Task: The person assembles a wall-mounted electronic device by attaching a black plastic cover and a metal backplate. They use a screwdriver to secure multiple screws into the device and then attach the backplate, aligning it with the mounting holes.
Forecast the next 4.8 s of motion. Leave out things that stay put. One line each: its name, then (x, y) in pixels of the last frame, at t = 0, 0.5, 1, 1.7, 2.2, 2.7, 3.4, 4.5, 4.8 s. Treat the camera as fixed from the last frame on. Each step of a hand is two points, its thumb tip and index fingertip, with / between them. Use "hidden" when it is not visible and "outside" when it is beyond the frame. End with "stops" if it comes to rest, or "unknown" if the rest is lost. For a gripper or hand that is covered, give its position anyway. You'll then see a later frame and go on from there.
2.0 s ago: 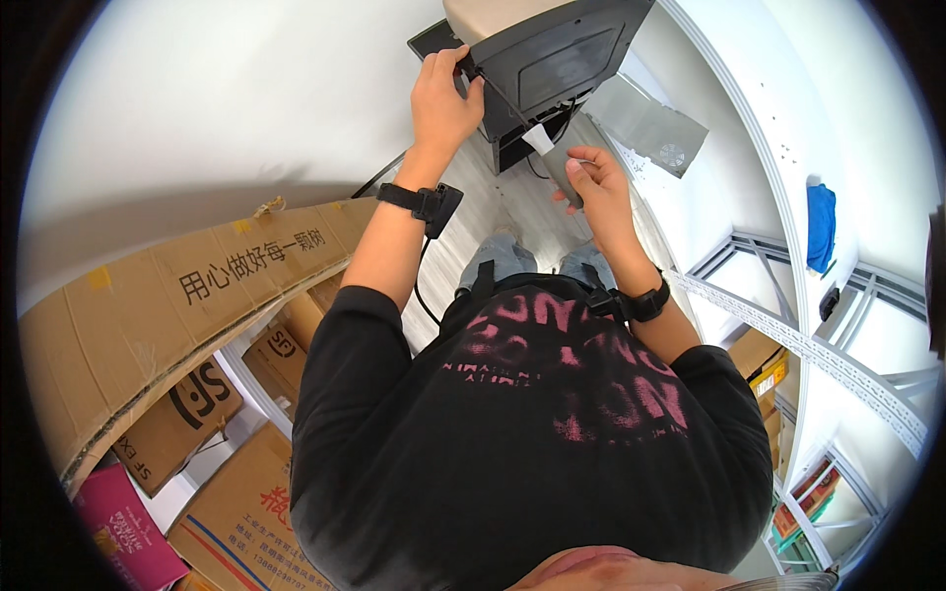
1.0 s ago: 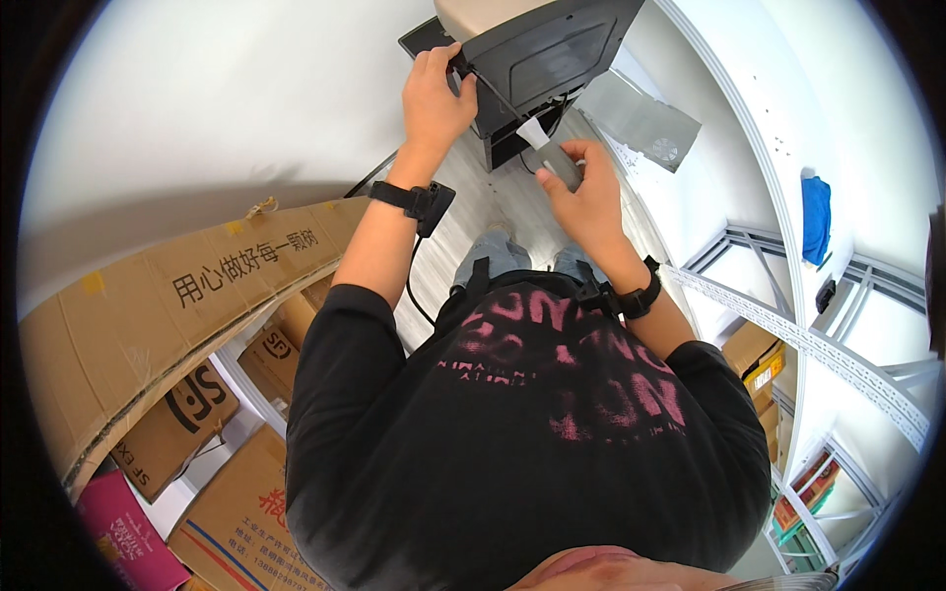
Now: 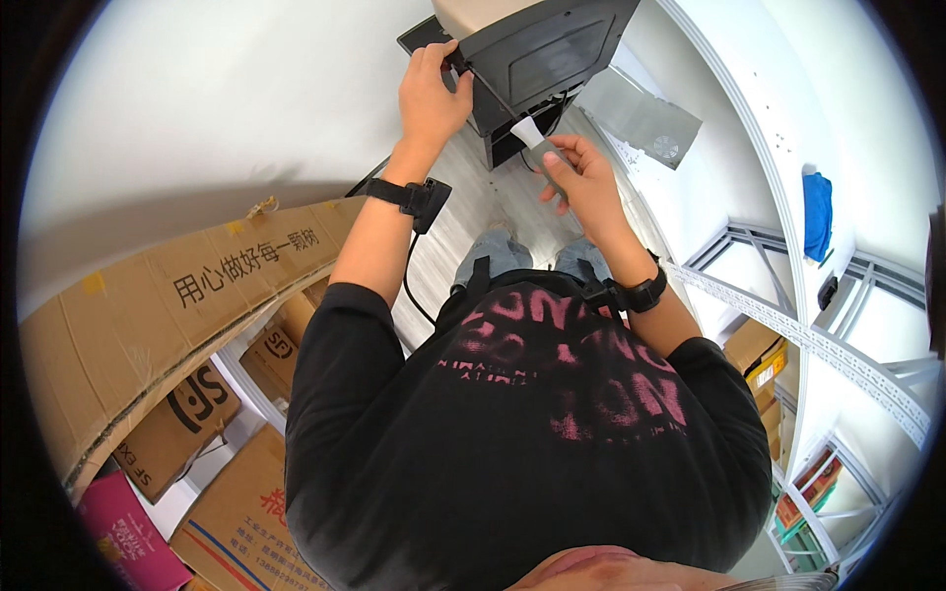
gray and white screwdriver: (529, 134) (528, 135) (532, 136) (735, 190) (781, 209) (780, 202) (758, 165) (607, 169) (586, 174)
small metal screw: hidden hidden hidden (797, 150) (797, 147) (797, 144) hidden (538, 140) (514, 147)
left hand: (465, 74)/(457, 45) (466, 75)/(456, 47) (463, 76)/(454, 46) (666, 116)/(671, 111) (765, 150)/(768, 143) (764, 141)/(766, 139) (687, 115)/(686, 116) (511, 153)/(515, 147) (489, 155)/(494, 152)
right hand: (542, 168)/(550, 147) (540, 158)/(553, 144) (569, 143)/(552, 146) (734, 216)/(736, 208) (780, 230)/(782, 221) (780, 223)/(782, 214) (765, 192)/(766, 179) (633, 192)/(625, 171) (613, 196)/(605, 175)

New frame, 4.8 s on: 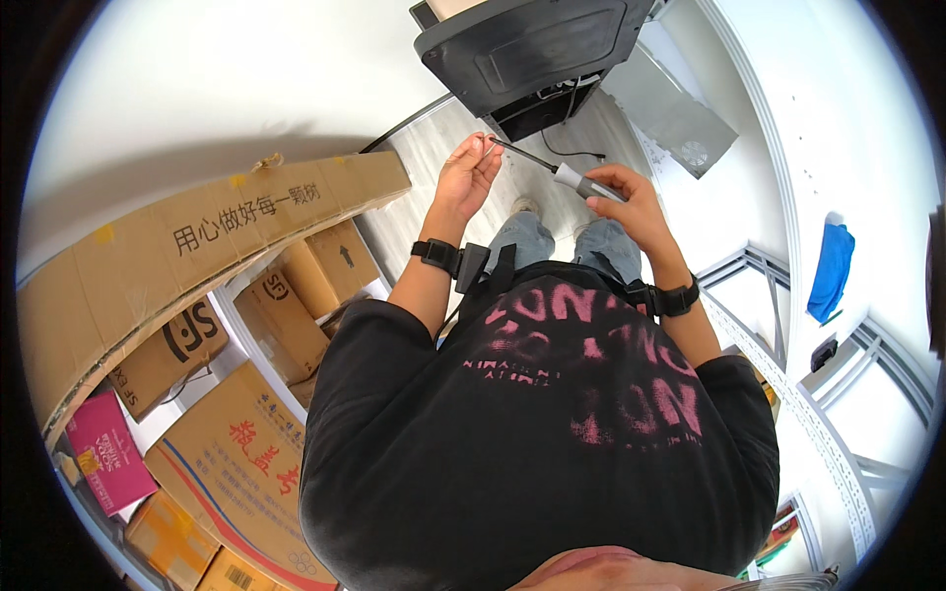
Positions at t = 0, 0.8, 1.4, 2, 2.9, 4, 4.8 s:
gray and white screwdriver: (566, 174) (553, 182) (531, 169) (521, 162) (514, 163) stops
small metal screw: (488, 137) (483, 157) (490, 125) (486, 115) (485, 114) hidden hidden
left hand: (474, 140)/(481, 136) (478, 153)/(485, 154) (482, 128)/(488, 130) (479, 122)/(482, 124) (489, 125)/(496, 128) (499, 135)/(508, 141) (504, 137)/(512, 144)
right hand: (591, 203)/(588, 179) (581, 207)/(578, 183) (541, 194)/(548, 178) (529, 185)/(535, 173) (524, 179)/(531, 177) (524, 173)/(524, 186) (526, 173)/(531, 178)

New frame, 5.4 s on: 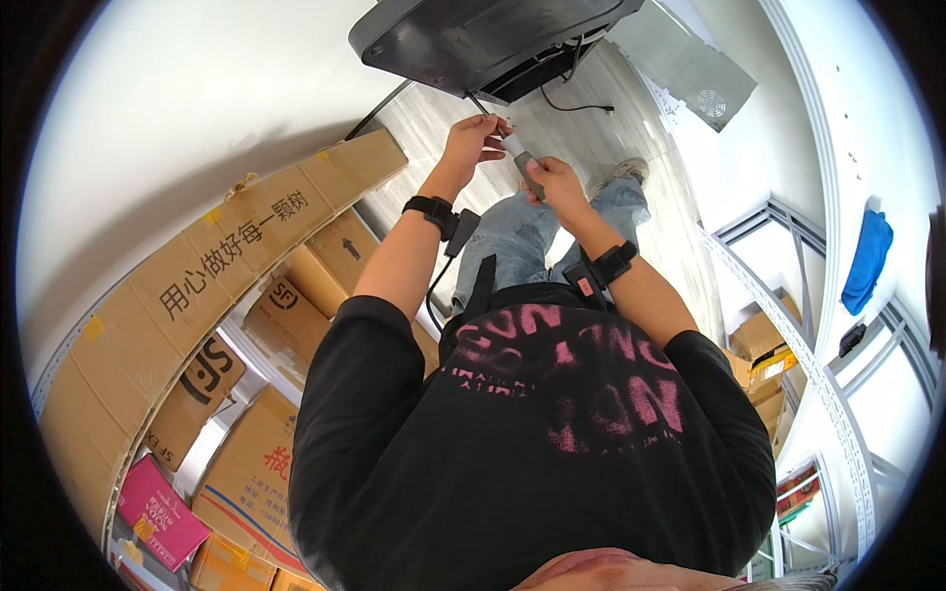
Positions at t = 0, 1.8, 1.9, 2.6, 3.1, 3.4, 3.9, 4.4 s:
gray and white screwdriver: (511, 143) (642, 153) (679, 157) (818, 224) (819, 200) (787, 144) (726, 109) (734, 103)
small metal screw: hidden hidden hidden (832, 139) (827, 127) (760, 56) (633, 35) (649, 25)
left hand: (493, 120)/(506, 123) (623, 105)/(625, 110) (663, 105)/(663, 111) (830, 146)/(832, 135) (832, 118)/(826, 123) (756, 45)/(760, 56) (621, 25)/(636, 37) (642, 12)/(649, 23)
right hand: (526, 162)/(526, 170) (650, 188)/(650, 176) (682, 197)/(686, 180) (807, 252)/(811, 243) (813, 233)/(817, 218) (795, 183)/(795, 161) (745, 146)/(743, 126) (749, 144)/(753, 120)

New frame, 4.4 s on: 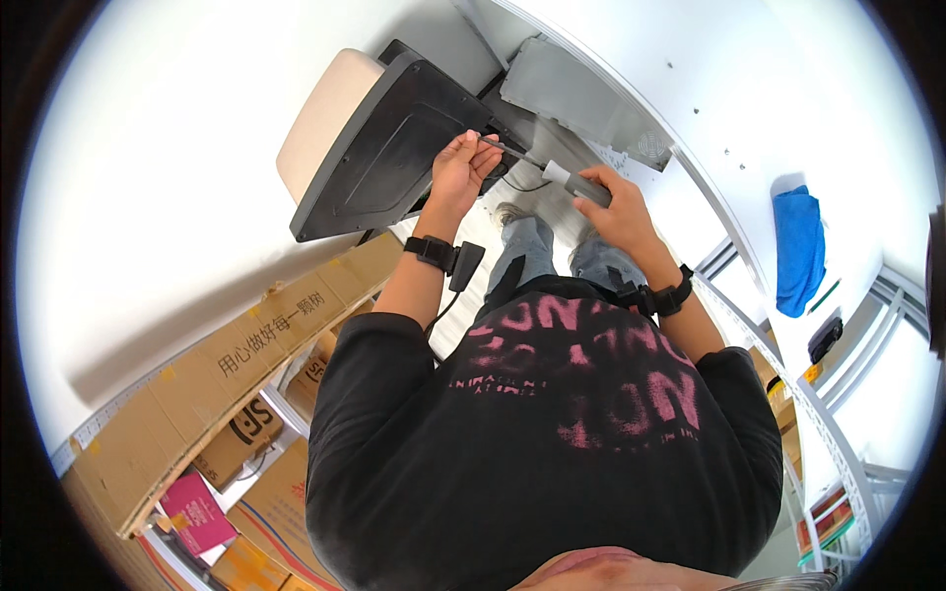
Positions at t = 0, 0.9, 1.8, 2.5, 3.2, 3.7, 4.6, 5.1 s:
gray and white screwdriver: (554, 173) (532, 150) (516, 149) (510, 142) (506, 143) (504, 141) (499, 141) (494, 140)
small metal screw: (479, 137) (476, 116) hidden hidden hidden hidden hidden hidden
left hand: (468, 132)/(480, 136) (467, 114)/(478, 112) (448, 76)/(454, 70) (444, 81)/(444, 82) (443, 80)/(443, 83) (444, 80)/(442, 83) (440, 82)/(439, 83) (434, 82)/(433, 80)
right hand: (578, 202)/(584, 177) (549, 181)/(558, 162) (529, 175)/(535, 163) (524, 163)/(535, 149) (520, 154)/(529, 156) (512, 151)/(522, 153) (508, 157)/(524, 146) (498, 165)/(517, 152)

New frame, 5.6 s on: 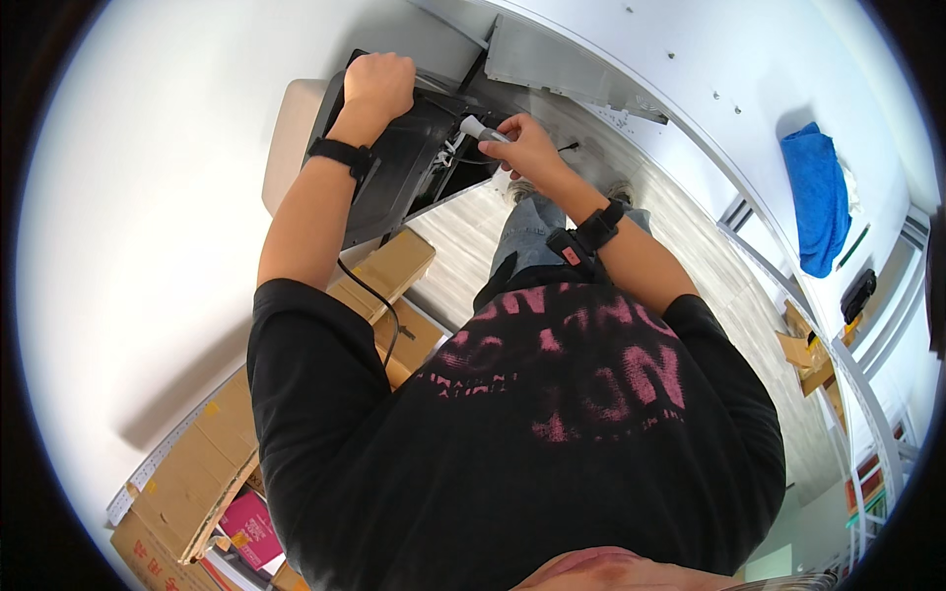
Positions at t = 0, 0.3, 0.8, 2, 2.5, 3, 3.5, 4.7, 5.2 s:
gray and white screwdriver: (471, 127) (471, 128) (501, 141) (758, 191) (638, 174) (491, 235) (431, 266) (415, 258) (409, 259)
small metal screw: (715, 95) (715, 95) (715, 95) (709, 92) (540, 119) (406, 233) (383, 252) (373, 224) (372, 225)
left hand: (392, 86)/(391, 86) (392, 88)/(391, 86) (390, 87)/(390, 87) (703, 95)/(705, 83) (528, 115)/(542, 119) (404, 232)/(409, 229) (379, 248)/(389, 244) (376, 223)/(380, 219) (378, 225)/(382, 220)
right hand: (482, 141)/(499, 136) (496, 132)/(495, 138) (526, 140)/(524, 151) (768, 222)/(766, 210) (664, 193)/(662, 180) (518, 241)/(515, 228) (451, 279)/(450, 260) (427, 280)/(434, 260) (420, 277)/(429, 259)

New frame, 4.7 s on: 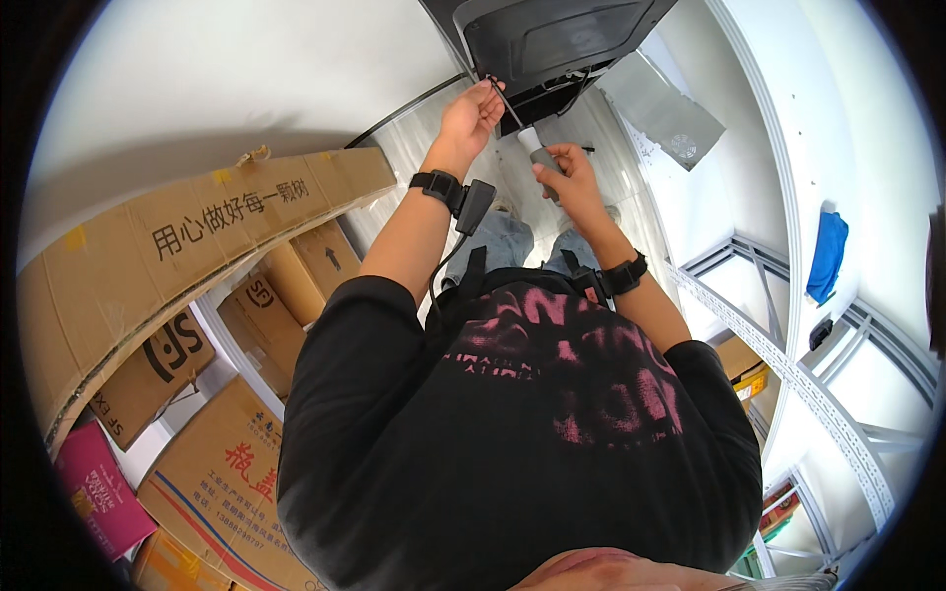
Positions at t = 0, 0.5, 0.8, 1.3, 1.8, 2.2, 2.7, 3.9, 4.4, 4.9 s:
gray and white screwdriver: (529, 139) (524, 135) (525, 138) (522, 136) (525, 134) (527, 136) (531, 133) (522, 130) (525, 136) (559, 148)
left hand: (484, 81)/(493, 81) (487, 85)/(495, 83) (495, 93)/(506, 91) (495, 98)/(509, 97) (503, 101)/(514, 98) (501, 96)/(507, 90) (499, 92)/(500, 83) (483, 73)/(497, 74) (481, 75)/(495, 74) (474, 77)/(484, 77)
right hand: (535, 168)/(545, 153) (535, 160)/(540, 149) (537, 160)/(541, 149) (541, 158)/(535, 159) (541, 156)/(537, 162) (548, 158)/(542, 166) (558, 156)/(550, 170) (538, 168)/(547, 162) (551, 169)/(542, 179) (579, 181)/(569, 186)

